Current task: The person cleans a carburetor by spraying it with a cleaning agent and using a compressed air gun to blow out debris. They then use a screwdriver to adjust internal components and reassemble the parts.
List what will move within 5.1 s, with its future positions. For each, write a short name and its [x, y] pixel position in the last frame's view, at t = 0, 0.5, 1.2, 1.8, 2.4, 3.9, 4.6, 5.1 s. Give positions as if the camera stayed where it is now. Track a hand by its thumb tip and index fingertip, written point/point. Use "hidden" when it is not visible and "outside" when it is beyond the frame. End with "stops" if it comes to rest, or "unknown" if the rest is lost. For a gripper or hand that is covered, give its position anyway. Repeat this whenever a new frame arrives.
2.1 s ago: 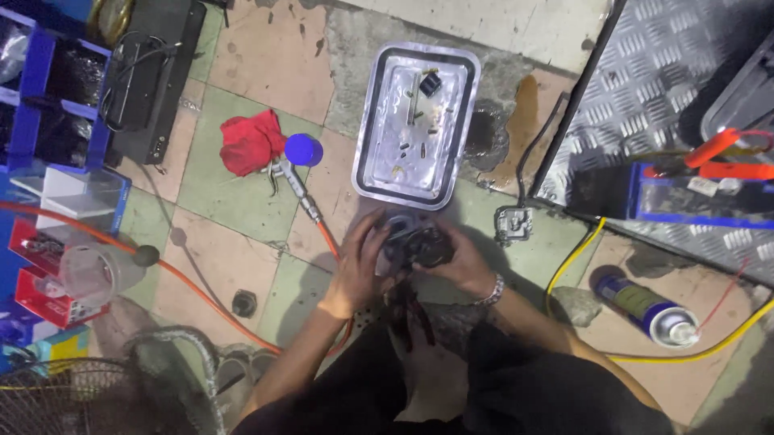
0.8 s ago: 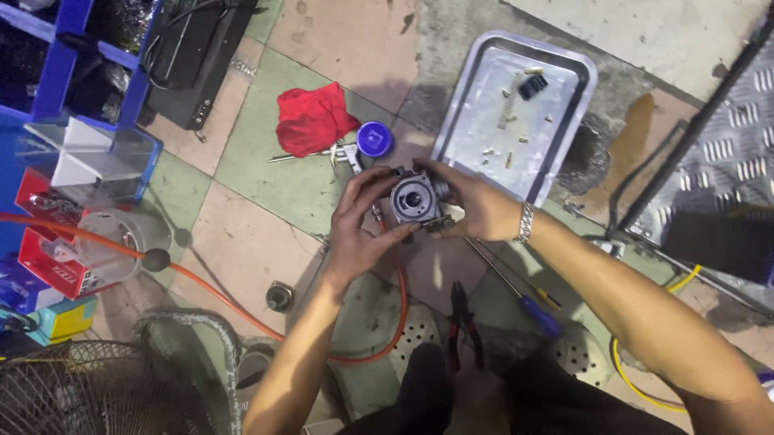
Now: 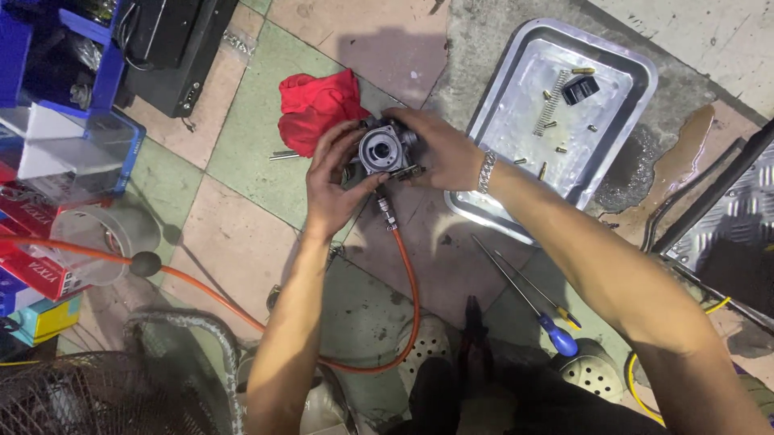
metal carburetor body: [386, 151] [408, 183] [527, 291] [425, 203] [382, 140] [394, 153] stops
black diaphragm slide with needle: [280, 302] [280, 302] [280, 302] [280, 302] [280, 304] [442, 302] [532, 293] [543, 252]
blue aerosol cleaner can: [747, 398] [747, 398] [747, 398] [747, 398] [747, 398] [747, 398] [747, 398] outside
left hand: [387, 174]/[362, 132] [404, 217]/[378, 161] [518, 322]/[501, 256] [258, 291]/[255, 285] [283, 313]/[265, 311] [446, 328]/[433, 312] [539, 311]/[534, 299] [587, 288]/[580, 266]
right hand: [399, 186]/[385, 112] [413, 226]/[412, 138] [505, 326]/[532, 248] [419, 244]/[431, 172] [377, 181]/[391, 108] [471, 315]/[452, 289] [741, 421]/outside outside

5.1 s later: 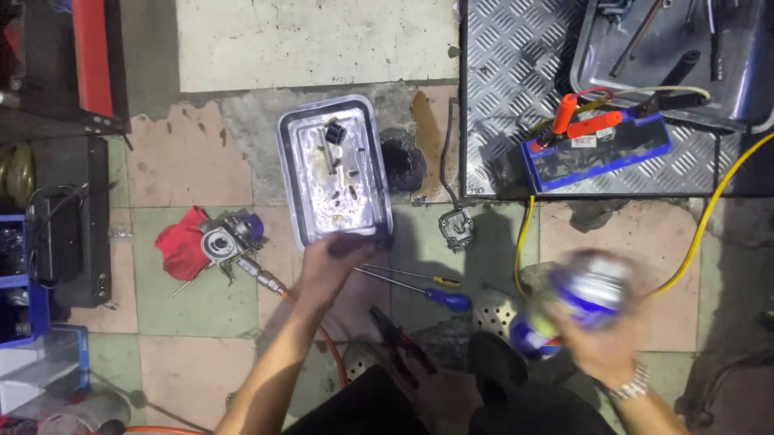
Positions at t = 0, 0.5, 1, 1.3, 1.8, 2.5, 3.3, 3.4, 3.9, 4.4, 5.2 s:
black diaphragm slide with needle: [351, 245] [403, 158] [410, 161] [409, 164] [414, 168] [415, 167] [415, 170] [415, 170] [419, 142] [419, 129] [412, 158]
blue aerosol cleaner can: [578, 302] [485, 269] [496, 254] [496, 254] [488, 256] [488, 254] [488, 249] [492, 249] [581, 263] [606, 258] [600, 255]
left hand: [372, 252]/[367, 240] [398, 174]/[388, 157] [410, 172]/[400, 159] [410, 173]/[401, 161] [417, 179]/[407, 165] [418, 181]/[409, 163] [419, 180]/[406, 167] [418, 179]/[403, 169] [409, 153]/[403, 142] [419, 153]/[402, 140] [409, 173]/[399, 162]
right hand: [549, 309]/[599, 261] [455, 278]/[475, 233] [464, 256]/[494, 213] [465, 254]/[496, 212] [456, 258]/[483, 214] [459, 255]/[483, 215] [458, 251]/[484, 208] [464, 243]/[484, 205] [564, 261]/[625, 239] [592, 253]/[652, 246] [615, 282]/[698, 276]

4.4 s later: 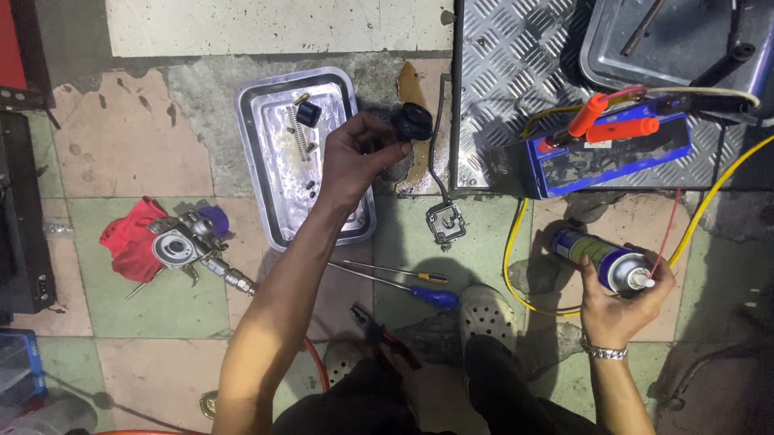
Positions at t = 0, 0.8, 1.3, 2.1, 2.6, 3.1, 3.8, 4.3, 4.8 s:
black diaphragm slide with needle: [410, 123] [400, 152] [333, 238] [69, 376] [130, 351] [94, 396] [75, 385] [77, 373] [80, 368]
air blow gun with orange hose: [216, 266] [216, 266] [216, 266] [216, 266] [207, 256] [203, 296] [153, 395] [167, 386] [174, 391]
left hand: [410, 151]/[390, 135] [396, 170]/[385, 157] [338, 262]/[338, 250] [95, 366]/[80, 357] [139, 360]/[139, 359] [97, 408]/[107, 391] [81, 398]/[90, 374] [87, 385]/[96, 368] [88, 383]/[97, 356]
right hand: [591, 260]/[656, 256] [622, 304]/[719, 309] [454, 319]/[452, 299] [409, 344]/[397, 329] [218, 292]/[221, 267] [210, 359]/[205, 347] outside/[125, 434] [108, 434]/[137, 417] outside/[150, 427]

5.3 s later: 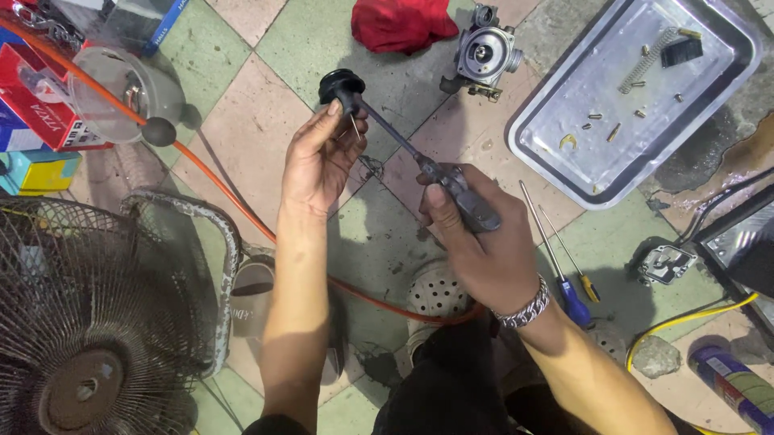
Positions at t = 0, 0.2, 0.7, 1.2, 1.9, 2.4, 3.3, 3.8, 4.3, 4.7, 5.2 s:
black diaphragm slide with needle: [342, 89] [345, 90] [327, 82] [341, 94] [329, 96] [337, 97] [338, 86] [354, 86] [347, 80] [357, 82] [361, 86]
air blow gun with orange hose: [457, 193] [454, 194] [449, 204] [439, 208] [450, 205] [439, 210] [447, 203] [458, 200] [452, 205] [455, 201] [467, 190]
left hand: [338, 108]/[353, 99] [346, 108]/[349, 103] [348, 104]/[319, 84] [326, 105]/[322, 78] [332, 102]/[315, 86] [341, 101]/[325, 84] [355, 105]/[342, 85] [349, 108]/[364, 92] [337, 104]/[362, 88] [347, 104]/[369, 90] [356, 109]/[363, 104]
right hand: [432, 194]/[424, 181] [428, 195]/[426, 201] [424, 206]/[414, 202] [415, 213]/[410, 204] [426, 207]/[419, 204] [415, 211]/[417, 219] [422, 204]/[425, 209] [431, 199]/[433, 213] [428, 206]/[443, 224] [430, 200]/[442, 217] [441, 189]/[429, 198]

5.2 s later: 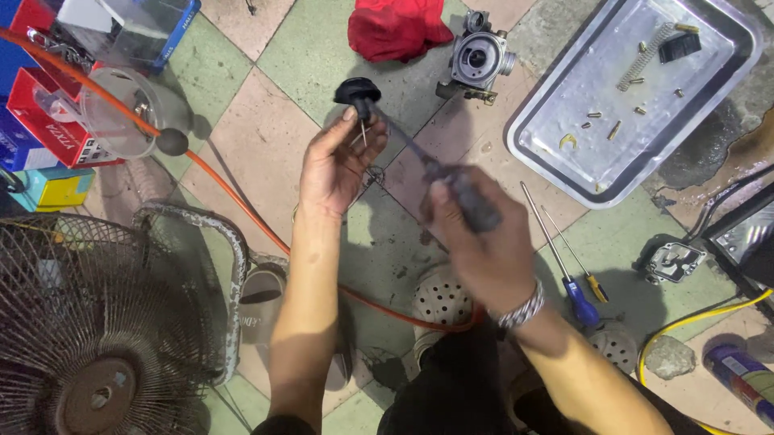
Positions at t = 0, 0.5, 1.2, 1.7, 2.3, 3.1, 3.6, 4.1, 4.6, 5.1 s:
metal carburetor body: [479, 59] [479, 59] [496, 59] [496, 53] [698, 278] [730, 319] [697, 309] [676, 305] [720, 310] [746, 316]
black diaphragm slide with needle: [358, 94] [358, 133] [403, 139] [379, 136] [505, 212] [622, 282] [624, 281] [623, 282] [629, 279] [650, 287]
air blow gun with orange hose: [461, 192] [379, 198] [379, 154] [379, 154] [379, 154] [379, 154] [379, 154] [378, 144] [404, 146] [404, 146]
left hand: [354, 116]/[361, 112] [369, 155]/[358, 131] [420, 160]/[404, 136] [395, 154]/[377, 131] [517, 241]/[510, 199] [632, 310]/[633, 267] [428, 193]/[389, 181] [405, 162]/[356, 161] [657, 310]/[672, 270] [646, 325]/[686, 277]
right hand: [436, 191]/[425, 201] [358, 154]/[356, 157] [460, 115]/[524, 21] [470, 93]/[502, 23] [636, 302]/[662, 200] [588, 320]/[638, 252] [593, 313]/[646, 254] [592, 316]/[643, 253] [593, 311]/[652, 251] [614, 312]/[664, 254]

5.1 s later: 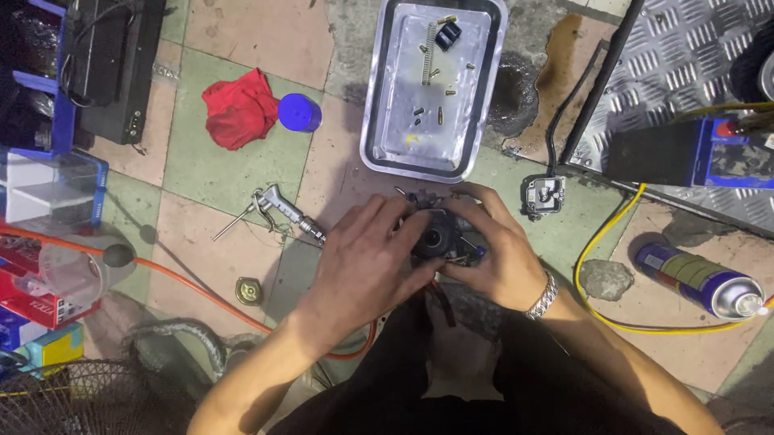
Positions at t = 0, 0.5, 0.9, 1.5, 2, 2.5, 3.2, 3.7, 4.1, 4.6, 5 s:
metal carburetor body: [445, 232] [443, 227] [446, 225] [448, 221] [450, 221] [454, 217] [458, 214] [469, 210] [468, 217] [469, 209] [471, 204]
black diaphragm slide with needle: [433, 234] [406, 227] [420, 228] [433, 221] [436, 220] [438, 216] [437, 216] [466, 215] [467, 224] [465, 209] [472, 201]
left hand: [435, 266]/[427, 218] [402, 248]/[398, 206] [422, 255]/[410, 209] [436, 246]/[429, 202] [437, 246]/[433, 199] [467, 236]/[438, 178] [460, 231]/[443, 189] [426, 209]/[432, 187] [439, 220]/[438, 205] [441, 228]/[439, 192] [431, 219]/[431, 188]
right hand: [435, 265]/[442, 204] [440, 267]/[446, 196] [437, 264]/[450, 196] [437, 261]/[448, 195] [438, 266]/[447, 194] [458, 241]/[456, 192] [452, 239]/[461, 190] [462, 256]/[477, 184] [462, 262]/[477, 190] [462, 252]/[478, 180] [469, 249]/[484, 173]

